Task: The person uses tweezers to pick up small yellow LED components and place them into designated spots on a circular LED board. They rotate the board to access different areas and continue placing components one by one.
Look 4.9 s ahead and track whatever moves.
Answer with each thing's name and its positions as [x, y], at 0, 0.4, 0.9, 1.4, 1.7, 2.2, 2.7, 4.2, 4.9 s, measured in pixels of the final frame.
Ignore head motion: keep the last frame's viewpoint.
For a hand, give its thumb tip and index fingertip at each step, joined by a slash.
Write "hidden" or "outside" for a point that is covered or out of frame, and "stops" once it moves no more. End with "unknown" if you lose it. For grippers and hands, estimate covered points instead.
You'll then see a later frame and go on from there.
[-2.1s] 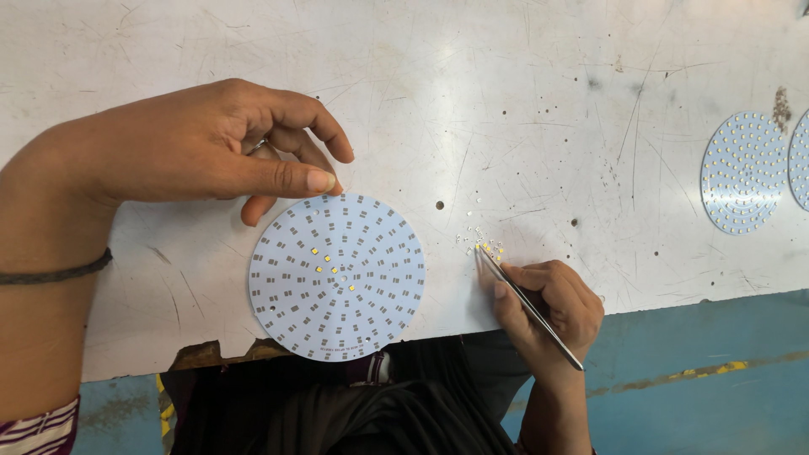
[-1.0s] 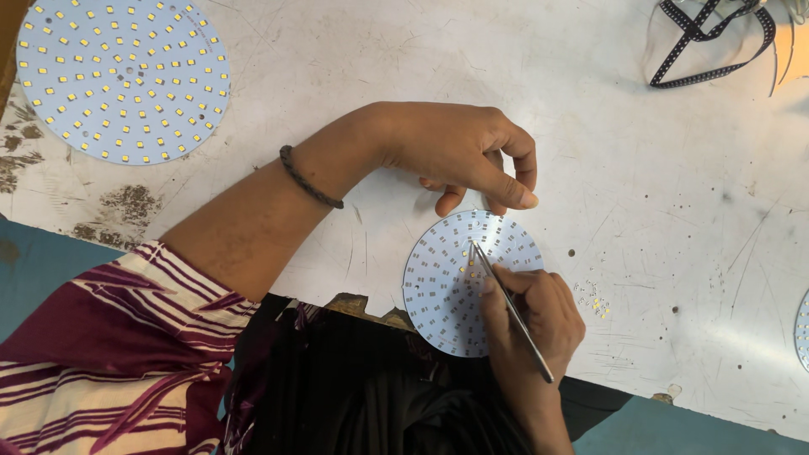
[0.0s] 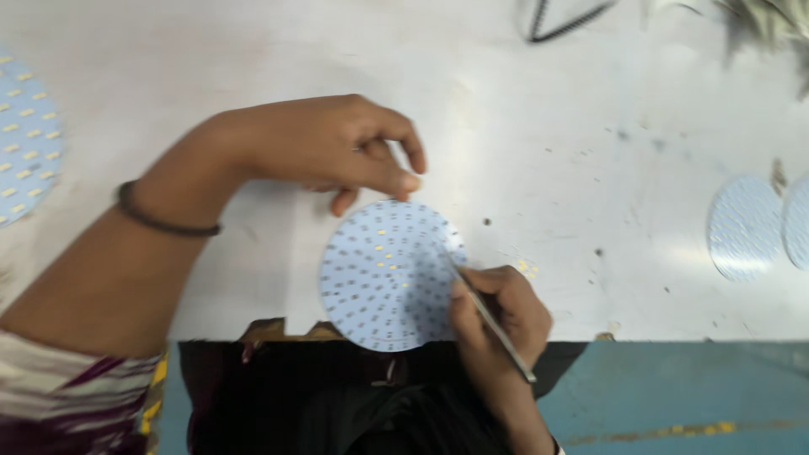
metal tweezers: [492, 320] [570, 335] [566, 329] [570, 328] [526, 347] [485, 364] [460, 356] [566, 333] [497, 330]
small yellow LED chip: hidden hidden hidden [528, 264] [469, 285] [444, 288] [419, 291] stops
small yellow LED chip: hidden hidden hidden hidden hidden hidden hidden [529, 269] [431, 287]
right hand: [459, 286]/[467, 281] [551, 304]/[557, 305] [541, 297]/[554, 295] [543, 297]/[555, 293] [493, 317]/[501, 315] [449, 324]/[467, 327] [433, 321]/[451, 323] [542, 298]/[556, 314] [461, 317]/[471, 305]

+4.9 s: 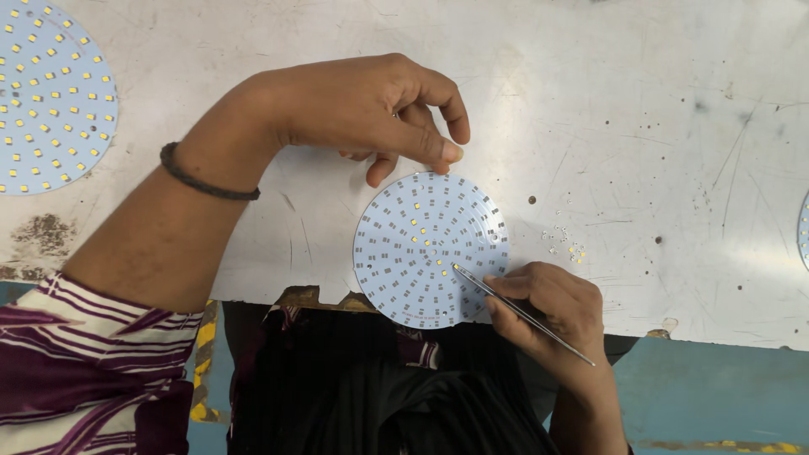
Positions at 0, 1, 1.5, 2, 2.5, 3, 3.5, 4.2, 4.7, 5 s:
metal tweezers: [525, 316] [626, 318] [589, 323] [542, 304] [530, 320] [632, 333] [625, 322] [610, 336] [538, 324] [536, 324]
small yellow LED chip: hidden [590, 251] [522, 267] [459, 268] [457, 270] [473, 263] stops
small yellow LED chip: hidden hidden hidden hidden hidden hidden [584, 255] [559, 270] [472, 273] [471, 274]
left hand: [451, 164]/[451, 144] [451, 159]/[452, 141] [439, 150]/[456, 133] [443, 160]/[445, 145] [443, 161]/[446, 144] [444, 157]/[451, 137] [447, 155]/[449, 136] [447, 155]/[457, 139] [446, 161]/[450, 139] [439, 160]/[445, 138]
right hand: [485, 299]/[497, 287] [590, 284]/[606, 280] [543, 299]/[554, 291] [496, 293]/[509, 282] [486, 300]/[504, 293] [599, 296]/[609, 294] [589, 293]/[606, 289] [572, 299]/[589, 302] [497, 305]/[510, 297] [495, 307]/[511, 296]

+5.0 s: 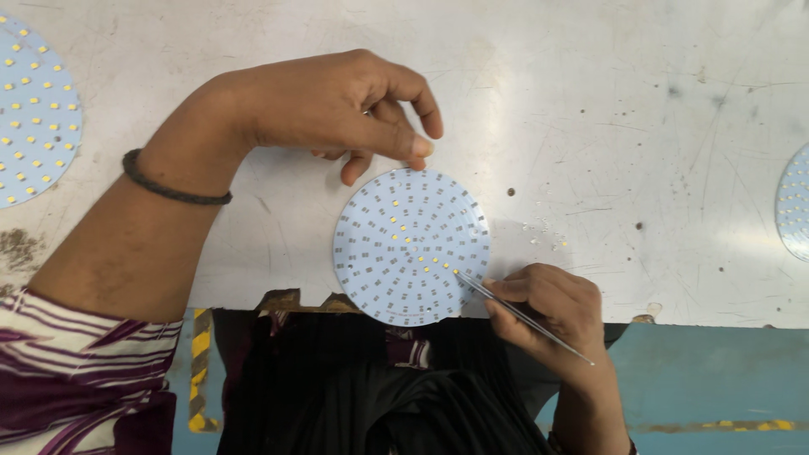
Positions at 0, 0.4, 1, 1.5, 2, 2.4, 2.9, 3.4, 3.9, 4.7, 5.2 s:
metal tweezers: [525, 318] [626, 311] [614, 308] [612, 307] [545, 307] [545, 309] [596, 312] [582, 286] [700, 243] [696, 209] [696, 209]
round LED board, partly filled: [411, 246] [411, 246] [411, 246] [411, 246] [411, 246] [411, 246] [411, 246] [431, 206] [406, 193] stops
small yellow LED chip: [455, 272] [471, 252] stops
small yellow LED chip: hidden [570, 243] [564, 246] [561, 246] [474, 266] [481, 245] stops
left hand: [416, 159]/[424, 137] [429, 151]/[433, 132] [425, 151]/[429, 135] [420, 149]/[433, 130] [424, 156]/[436, 131] [422, 149]/[433, 125] [423, 114]/[420, 109] [387, 28]/[388, 43] [381, 24]/[378, 28] [415, 61]/[417, 50] [414, 60]/[417, 51]
right hand: [483, 304]/[498, 292] [599, 279]/[610, 276] [584, 278]/[601, 280] [581, 278]/[595, 274] [504, 296]/[516, 285] [505, 298]/[518, 287] [589, 299]/[571, 277] [612, 286]/[571, 258] [718, 246]/[730, 204] [493, 285]/[594, 225] [565, 268]/[579, 199]

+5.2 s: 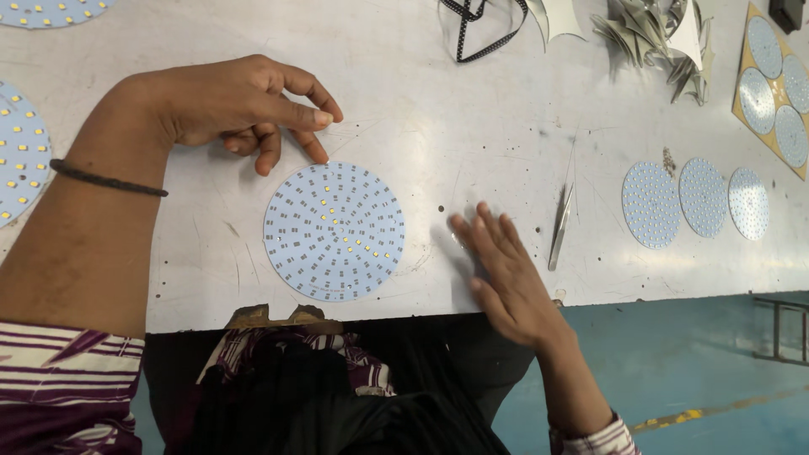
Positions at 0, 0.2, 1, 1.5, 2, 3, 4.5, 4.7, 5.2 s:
left hand: [328, 125]/[333, 122] [323, 130]/[328, 127] [295, 116]/[297, 121] [296, 108]/[294, 117] [306, 115]/[303, 122] [331, 128]/[341, 127] stops
right hand: [473, 277]/[470, 219] [484, 278]/[490, 222] [484, 276]/[472, 250] [480, 273]/[472, 255] [475, 261]/[478, 250] [500, 247]/[492, 237] [490, 237]/[496, 231] [493, 231]/[497, 225] [494, 236]/[503, 231]

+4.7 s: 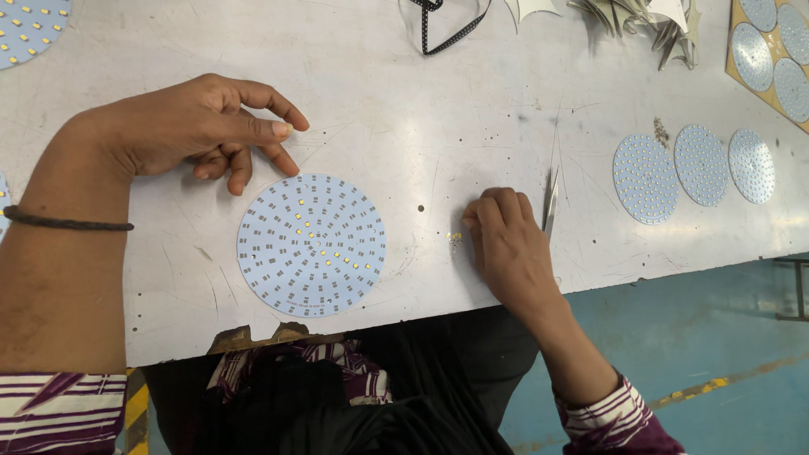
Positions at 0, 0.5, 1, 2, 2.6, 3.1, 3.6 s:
left hand: [287, 135]/[298, 130] [288, 135]/[299, 131] [285, 136]/[298, 130] [281, 135]/[295, 129] [280, 129]/[295, 126] [265, 125]/[276, 124] [266, 131]/[278, 127]
right hand: [471, 220]/[474, 213] [472, 225]/[480, 219] [473, 210]/[475, 208] [485, 252]/[467, 241] [447, 251]/[453, 241] [432, 246]/[439, 241] [446, 230]/[455, 231]

